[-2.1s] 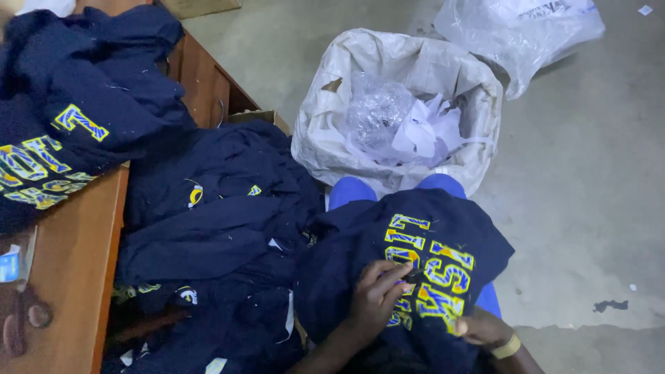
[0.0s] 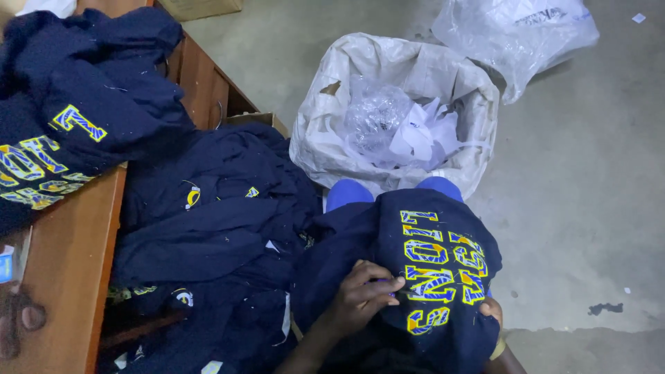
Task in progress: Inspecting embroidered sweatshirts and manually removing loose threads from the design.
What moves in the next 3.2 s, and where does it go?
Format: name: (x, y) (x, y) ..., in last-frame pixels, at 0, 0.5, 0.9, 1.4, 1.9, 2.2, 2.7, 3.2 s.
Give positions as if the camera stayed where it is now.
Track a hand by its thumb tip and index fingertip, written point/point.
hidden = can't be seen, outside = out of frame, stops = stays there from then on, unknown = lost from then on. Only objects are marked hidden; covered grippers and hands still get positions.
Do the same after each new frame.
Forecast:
left hand: (398, 302)/(402, 282) (391, 293)/(392, 274) (391, 297)/(390, 277) (389, 296)/(386, 274) stops

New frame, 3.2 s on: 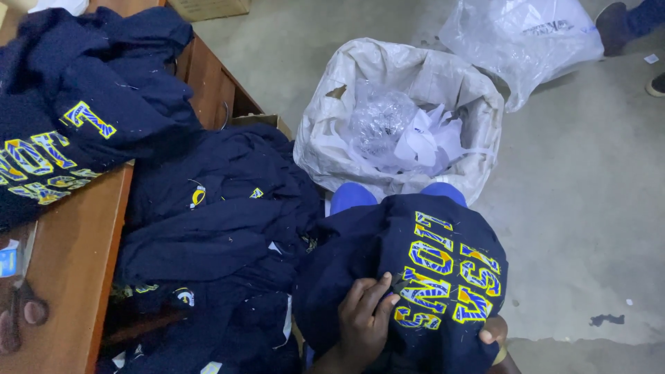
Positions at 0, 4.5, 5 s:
left hand: (395, 298)/(390, 279) (405, 303)/(408, 284) (401, 303)/(404, 284)

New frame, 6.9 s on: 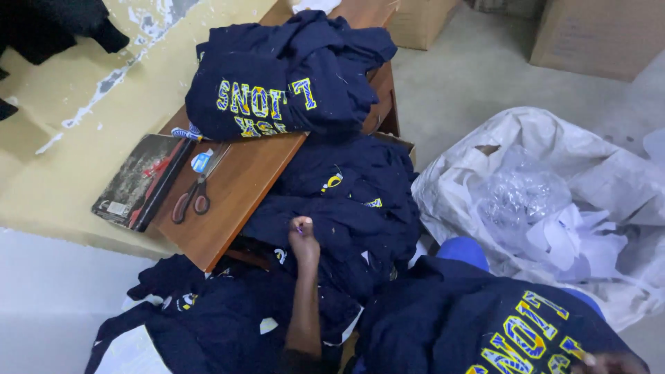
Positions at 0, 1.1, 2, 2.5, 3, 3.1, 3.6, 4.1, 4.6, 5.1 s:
navy sweatshirt with ISK LIONS embroidery: (499, 327) (525, 322) (540, 332) (535, 310) (535, 321) (532, 317) (540, 314) stops
small purple thread snips: (301, 230) (427, 252) (453, 244) (546, 356) (536, 349) (535, 347) (535, 356) (536, 355) (539, 358) (542, 358)
left hand: (308, 222)/(311, 224) (443, 253)/(448, 251) (474, 227)/(481, 226) (555, 373)/(576, 338) (532, 358)/(543, 345) (530, 358)/(542, 342) (531, 365)/(543, 353) (529, 361)/(538, 355) (525, 358)/(541, 357) (531, 361)/(540, 356)
right hand: (609, 354)/(600, 349) (534, 354)/outside (571, 317)/(608, 352) (604, 334)/(566, 336) (591, 347)/(556, 351) (578, 344)/(563, 358) (578, 338)/(569, 358) (573, 338)/(571, 367) (564, 336)/(564, 365) (573, 334)/(565, 363)

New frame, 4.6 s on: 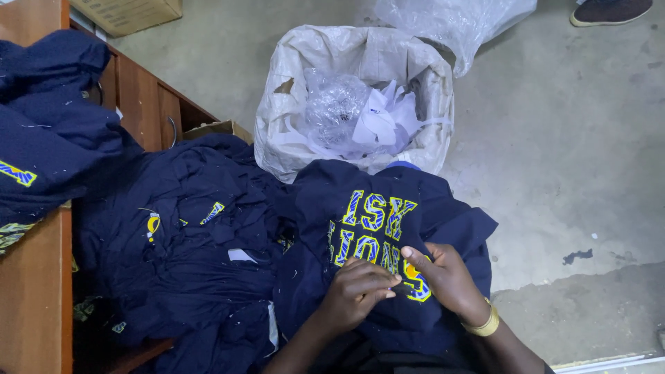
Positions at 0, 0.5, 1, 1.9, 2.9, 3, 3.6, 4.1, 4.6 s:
small purple thread snips: (397, 287) (396, 289) (385, 310) (385, 297) (380, 293) (377, 290) (383, 282) (382, 279) (380, 285)
left hand: (389, 294)/(397, 285) (391, 296)/(394, 288) (394, 312)/(384, 291) (392, 304)/(384, 288) (383, 300)/(377, 281) (379, 297)/(376, 281) (379, 295)/(381, 277) stops
right hand: (406, 252)/(417, 275) (410, 248)/(416, 274) (414, 240)/(413, 266) (413, 236)/(407, 264) (401, 249)/(391, 272) (406, 247)/(395, 273) (402, 250)/(378, 265) (403, 250)/(383, 271) (399, 254)/(390, 281)

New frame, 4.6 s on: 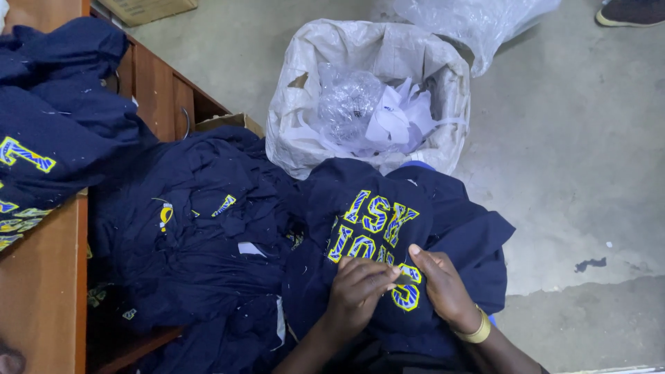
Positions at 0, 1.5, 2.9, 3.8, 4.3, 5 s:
right hand: (415, 250)/(405, 277) (415, 255)/(418, 281) (432, 250)/(419, 262) (428, 255)/(423, 274) (431, 253)/(416, 257) (420, 259)/(410, 260)

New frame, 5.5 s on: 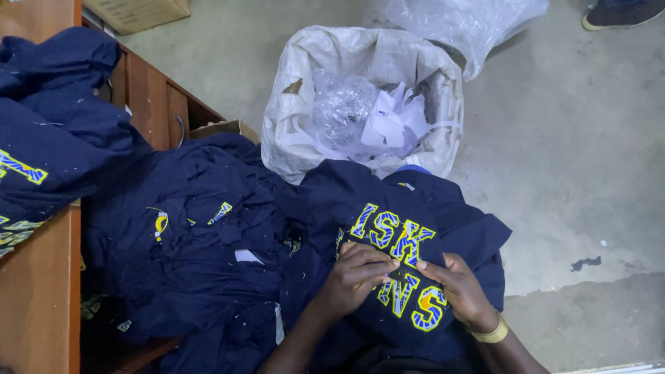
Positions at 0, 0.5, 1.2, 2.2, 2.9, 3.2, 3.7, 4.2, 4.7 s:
navy sweatshirt with ISK LIONS embroidery: (393, 251) (394, 249) (394, 250) (399, 252) (405, 259) stops
small purple thread snips: (393, 273) (399, 274) (390, 281) (346, 294) (387, 292) (385, 292) (385, 289) (388, 289) (386, 299)
left hand: (386, 280)/(397, 267) (394, 281)/(401, 268) (384, 289)/(390, 273) (358, 294)/(347, 274) (391, 299)/(384, 280) (384, 298)/(384, 281) (382, 294)/(383, 283) (387, 293)/(391, 282) (390, 305)/(388, 285)
right hand: (420, 264)/(407, 271) (420, 262)/(404, 269) (427, 259)/(411, 263) (445, 260)/(426, 250) (450, 293)/(428, 269) (452, 292)/(437, 263) (453, 288)/(439, 267) (453, 291)/(438, 273) (452, 283)/(440, 270)

